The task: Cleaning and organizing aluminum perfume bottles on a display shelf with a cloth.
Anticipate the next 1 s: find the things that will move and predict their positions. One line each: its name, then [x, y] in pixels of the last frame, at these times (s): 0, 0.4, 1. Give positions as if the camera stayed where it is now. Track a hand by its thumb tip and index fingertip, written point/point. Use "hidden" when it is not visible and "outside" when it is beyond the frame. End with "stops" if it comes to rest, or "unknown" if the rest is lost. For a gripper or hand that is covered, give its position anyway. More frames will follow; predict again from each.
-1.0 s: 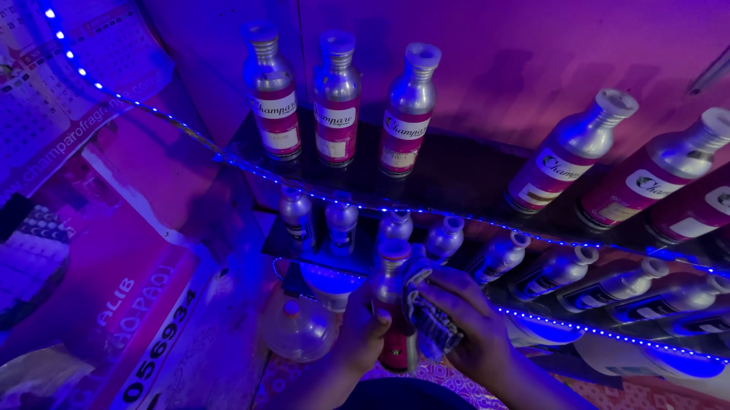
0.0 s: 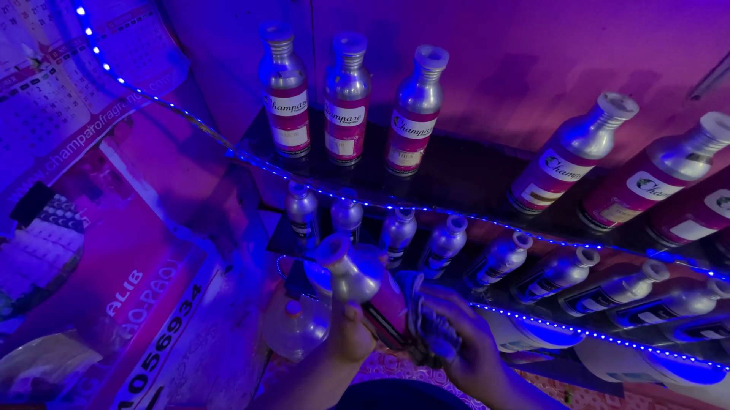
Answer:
aluminum perfume bottle with magenta label: [372, 296] [378, 294] [420, 295]
striped cleaning cloth: [427, 322] [434, 324] [441, 331]
left hand: [352, 309]/[371, 261] [393, 299]/[376, 253] [399, 291]/[408, 248]
right hand: [429, 347]/[421, 306] [448, 313]/[440, 294] [441, 342]/[444, 312]

